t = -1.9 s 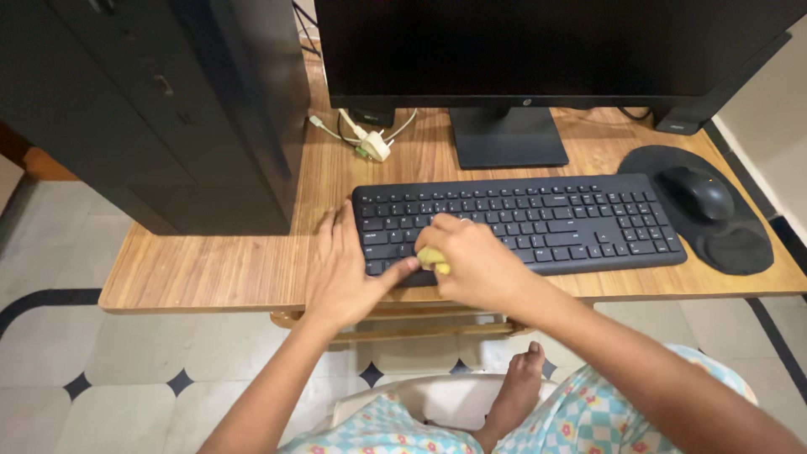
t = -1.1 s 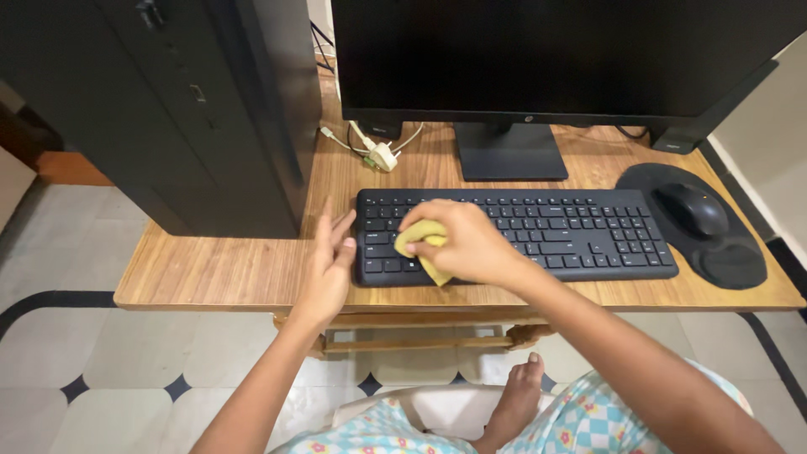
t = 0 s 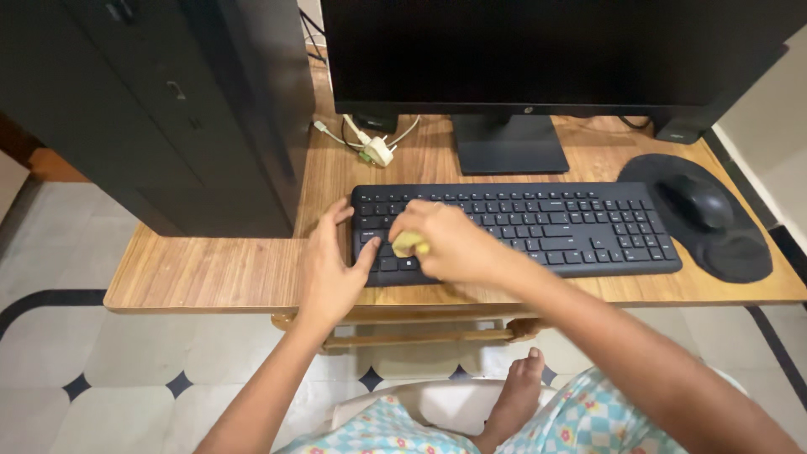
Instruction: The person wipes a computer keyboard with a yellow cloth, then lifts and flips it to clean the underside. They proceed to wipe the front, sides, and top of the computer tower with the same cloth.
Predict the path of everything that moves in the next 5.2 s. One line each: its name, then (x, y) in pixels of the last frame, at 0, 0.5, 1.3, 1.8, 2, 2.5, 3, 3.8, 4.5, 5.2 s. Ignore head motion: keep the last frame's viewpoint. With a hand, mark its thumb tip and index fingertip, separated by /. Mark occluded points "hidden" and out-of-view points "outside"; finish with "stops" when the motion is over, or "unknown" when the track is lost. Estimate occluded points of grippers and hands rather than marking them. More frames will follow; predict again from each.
yellow cloth: (409, 245) (453, 240) (462, 240) (491, 235) (501, 221) (554, 197) (598, 176) (619, 200) (612, 198) (619, 197)
left hand: (377, 241)/(342, 198) (413, 252)/(358, 188) (404, 254)/(352, 195) (451, 326)/(393, 211) (528, 353)/(545, 277) (495, 314)/(471, 236) (532, 299)/(485, 227) (530, 279)/(507, 225) (531, 233)/(501, 228) (542, 255)/(501, 208)
right hand: (420, 253)/(396, 239) (456, 251)/(437, 232) (450, 243)/(443, 224) (486, 237)/(475, 219) (493, 229)/(483, 208) (532, 197)/(532, 178) (588, 160)/(589, 143) (617, 179)/(609, 168) (607, 179)/(601, 170) (616, 177)/(607, 167)

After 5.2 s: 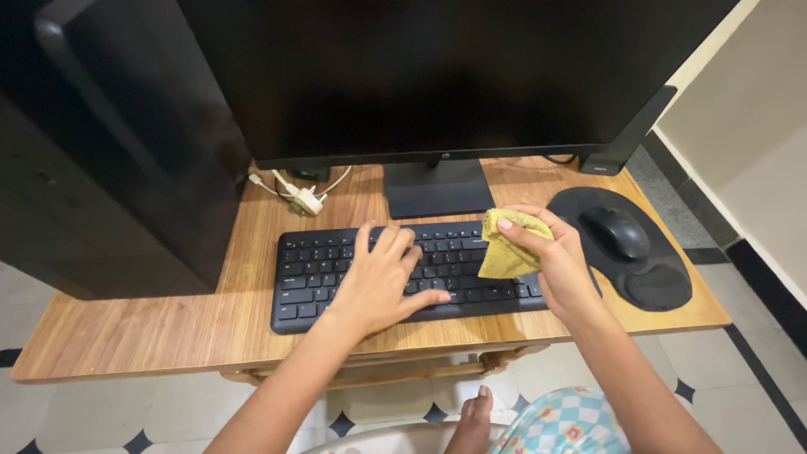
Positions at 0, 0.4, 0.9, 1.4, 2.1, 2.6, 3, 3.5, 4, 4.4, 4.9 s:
left hand: (446, 301)/(412, 254) (449, 257)/(427, 233) (412, 248)/(411, 244) (417, 253)/(414, 248) (412, 234)/(410, 224) (398, 241)/(421, 237) (389, 244)/(422, 240) (420, 243)/(414, 227) (416, 226)/(414, 231) (420, 245)/(418, 230) (417, 220)/(417, 218)

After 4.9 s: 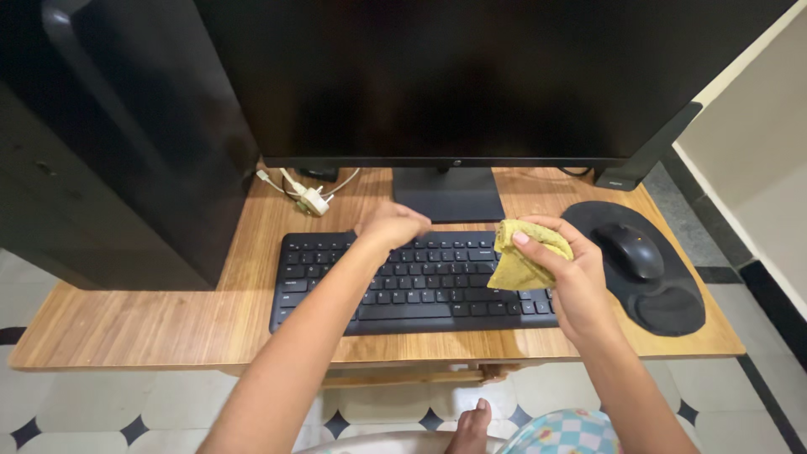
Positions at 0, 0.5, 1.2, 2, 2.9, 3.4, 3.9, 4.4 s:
yellow cloth: (526, 256) (525, 257) (607, 307) (609, 327) (592, 334) (588, 336) (580, 334) (584, 328)
black computer keyboard: (439, 281) (439, 281) (437, 283) (422, 270) (412, 278) (408, 276) (412, 263) (416, 254)
left hand: (426, 226)/(426, 225) (414, 244)/(422, 245) (291, 243)/(290, 258) (238, 241)/(259, 237) (276, 261)/(255, 254) (283, 265)/(264, 269) (272, 263)/(263, 259) (261, 257)/(262, 252)
right hand: (522, 239)/(522, 224) (518, 241)/(517, 227) (595, 270)/(585, 267) (608, 291)/(589, 264) (589, 301)/(563, 265) (586, 303)/(558, 287) (590, 300)/(567, 282) (600, 295)/(579, 277)

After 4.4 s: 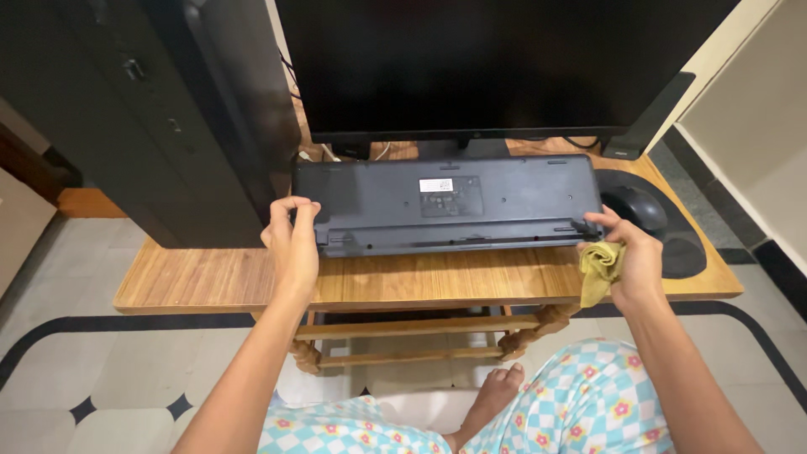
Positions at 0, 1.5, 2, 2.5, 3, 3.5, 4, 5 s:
yellow cloth: (599, 269) (589, 275) (599, 271) (607, 267) (638, 252) (636, 252) (645, 246) (616, 266)
black computer keyboard: (448, 204) (439, 229) (439, 227) (442, 219) (463, 170) (460, 158) (477, 189) (447, 237)
left hand: (313, 208)/(310, 207) (310, 212)/(317, 219) (305, 213)/(311, 220) (287, 207)/(296, 218) (235, 188)/(254, 161) (235, 192)/(244, 147) (313, 176)/(301, 155) (310, 201)/(312, 218)
right hand: (612, 237)/(593, 225) (595, 240)/(574, 238) (606, 235)/(600, 237) (613, 236)/(600, 236) (665, 229)/(679, 162) (656, 230)/(679, 155) (668, 216)/(681, 154) (617, 233)/(603, 198)

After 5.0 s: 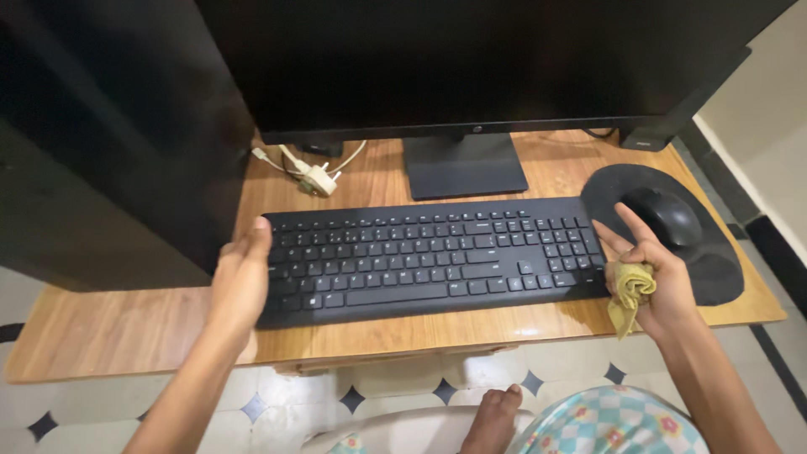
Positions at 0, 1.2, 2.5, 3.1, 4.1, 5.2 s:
yellow cloth: (629, 291) (567, 367) outside outside outside outside
left hand: (259, 223)/(268, 236) (496, 357)/(493, 344) outside outside outside outside
right hand: (634, 255)/(617, 207) (591, 316)/(561, 296) outside outside outside outside

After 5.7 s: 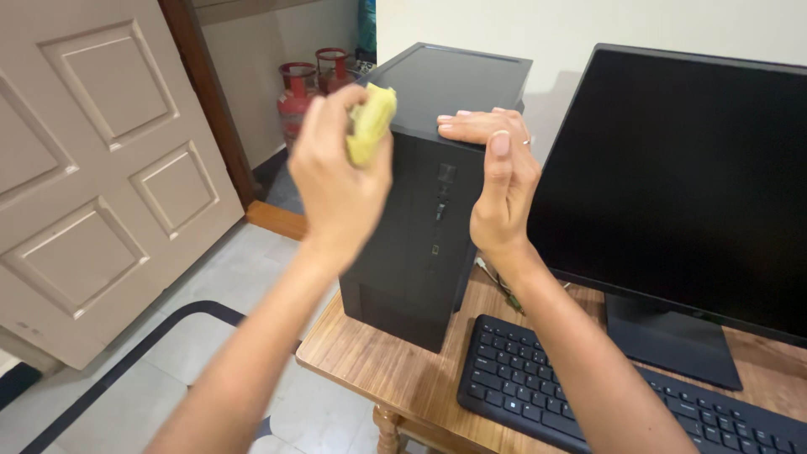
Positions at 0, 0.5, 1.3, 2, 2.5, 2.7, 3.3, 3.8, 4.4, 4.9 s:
yellow cloth: (371, 122) (404, 261) (410, 167) (436, 300) (456, 180) (460, 169) (429, 205) (481, 151) (449, 212) (477, 142)
left hand: (376, 127)/(363, 99) (408, 269)/(398, 247) (414, 174)/(406, 138) (432, 306)/(435, 280) (451, 199)/(459, 146) (439, 184)/(470, 128) (402, 217)/(439, 180) (451, 168)/(477, 112) (416, 225)/(447, 185) (450, 161)/(474, 114)
right hand: (505, 135)/(449, 134) (508, 136)/(449, 136) (514, 136)/(451, 131) (536, 135)/(449, 135) (584, 107)/(453, 133) (588, 102)/(452, 127) (585, 103)/(452, 132) (587, 95)/(459, 122) (593, 109)/(452, 136) (605, 128)/(510, 39)

